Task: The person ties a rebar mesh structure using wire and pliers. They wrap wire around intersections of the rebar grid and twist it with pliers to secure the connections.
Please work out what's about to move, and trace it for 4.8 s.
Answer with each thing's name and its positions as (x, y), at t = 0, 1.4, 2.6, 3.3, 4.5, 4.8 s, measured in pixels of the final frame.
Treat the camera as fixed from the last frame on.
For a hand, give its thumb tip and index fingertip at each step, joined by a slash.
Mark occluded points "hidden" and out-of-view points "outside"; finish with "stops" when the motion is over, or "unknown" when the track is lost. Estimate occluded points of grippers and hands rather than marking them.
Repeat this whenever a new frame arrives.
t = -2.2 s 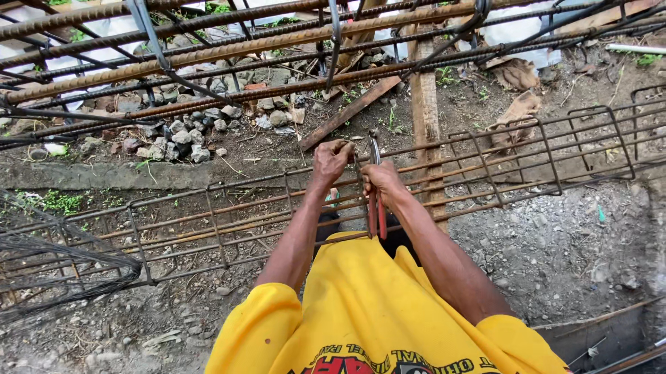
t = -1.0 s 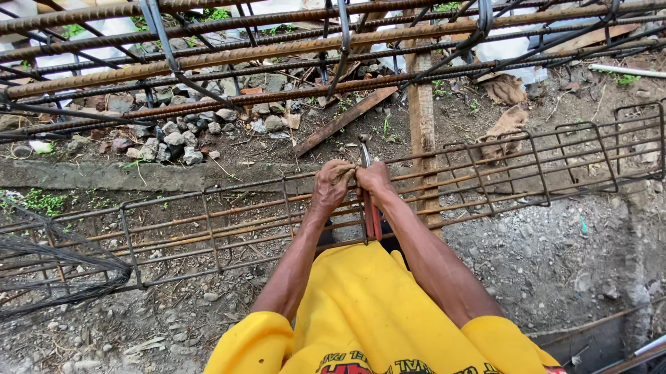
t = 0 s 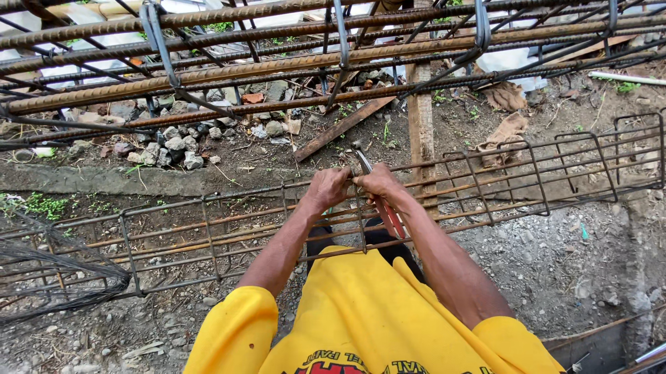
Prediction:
red-handled pliers: (378, 192) (377, 189) (368, 172) (380, 188) (410, 151) (404, 150)
left hand: (345, 184)/(345, 180) (354, 164)/(351, 162) (358, 178)/(356, 177) (359, 176)/(356, 173) (354, 162)/(352, 162) (352, 162)/(351, 161)
right hand: (356, 183)/(361, 187) (358, 180)/(361, 183) (347, 179)/(350, 178) (353, 173)/(357, 180) (410, 167)/(403, 158) (407, 163)/(399, 152)

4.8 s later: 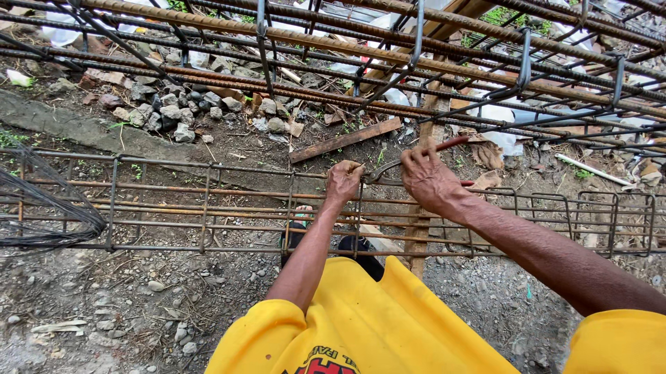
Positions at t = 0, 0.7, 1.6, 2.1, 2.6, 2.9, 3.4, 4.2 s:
red-handled pliers: (418, 166) (422, 177) (419, 169) (417, 181) (410, 191) (411, 197) (419, 189) (410, 191)
left hand: (363, 168)/(362, 167) (362, 169)/(361, 169) (362, 169)/(363, 169) (379, 185)/(380, 179) (402, 195)/(407, 181) (403, 199)/(410, 183) (405, 205)/(412, 183) (406, 186)/(402, 184)
right hand: (419, 178)/(412, 168) (421, 205)/(413, 182) (420, 191)/(414, 175) (420, 191)/(427, 192) (411, 213)/(419, 187) (433, 218)/(437, 214) (448, 210)/(439, 189) (434, 207)/(418, 192)

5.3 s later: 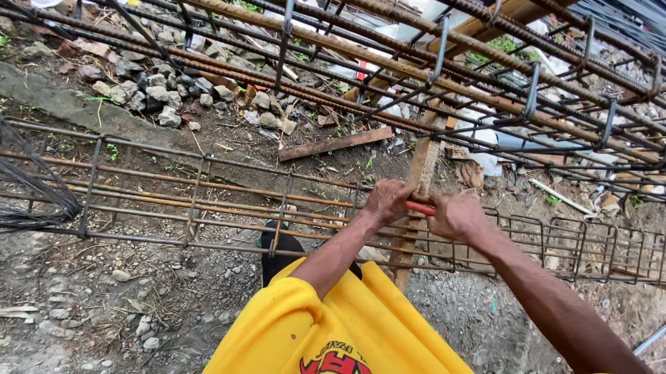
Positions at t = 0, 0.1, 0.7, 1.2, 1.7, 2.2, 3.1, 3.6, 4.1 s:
red-handled pliers: (416, 206) (418, 203) (418, 191) (417, 189) (421, 190) (420, 197) (388, 303) (416, 334) (410, 334)
left hand: (416, 201)/(408, 197) (411, 201)/(410, 194) (407, 201)/(421, 181) (401, 199)/(414, 170) (414, 196)/(419, 173) (420, 201)/(412, 196) (387, 294)/(388, 287) (341, 277)/(352, 276) (387, 336)/(384, 331)
right hand: (433, 225)/(439, 210) (427, 219)/(437, 225) (440, 200)/(436, 190) (441, 210)/(432, 180) (446, 202)/(434, 172) (449, 203)/(439, 197) (390, 326)/(390, 320) (406, 364)/(408, 338) (390, 327)/(391, 330)

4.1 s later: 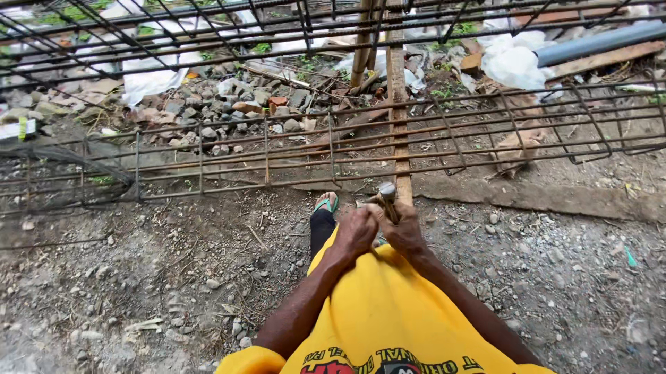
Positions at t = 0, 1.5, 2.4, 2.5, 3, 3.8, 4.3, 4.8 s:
red-handled pliers: (391, 211) (530, 243) (544, 267) (545, 270) (528, 271) (459, 150) (442, 146) (423, 144)
square steel rebar stirrup: (450, 136) (450, 136) (450, 136) (450, 136) (450, 136) (448, 143) (433, 139) (413, 138)
left hand: (375, 224)/(376, 224) (326, 181)/(270, 188) (377, 174)/(332, 180) (381, 175)/(334, 181) (396, 174)/(337, 181) (320, 158)/(319, 160) (324, 134)/(323, 139) (331, 134)/(328, 139)
right hand: (367, 208)/(371, 212) (513, 221)/(508, 240) (526, 246)/(517, 257) (527, 248)/(518, 258) (511, 251)/(504, 263) (451, 159)/(453, 157) (432, 156)/(435, 162) (414, 150)/(416, 158)

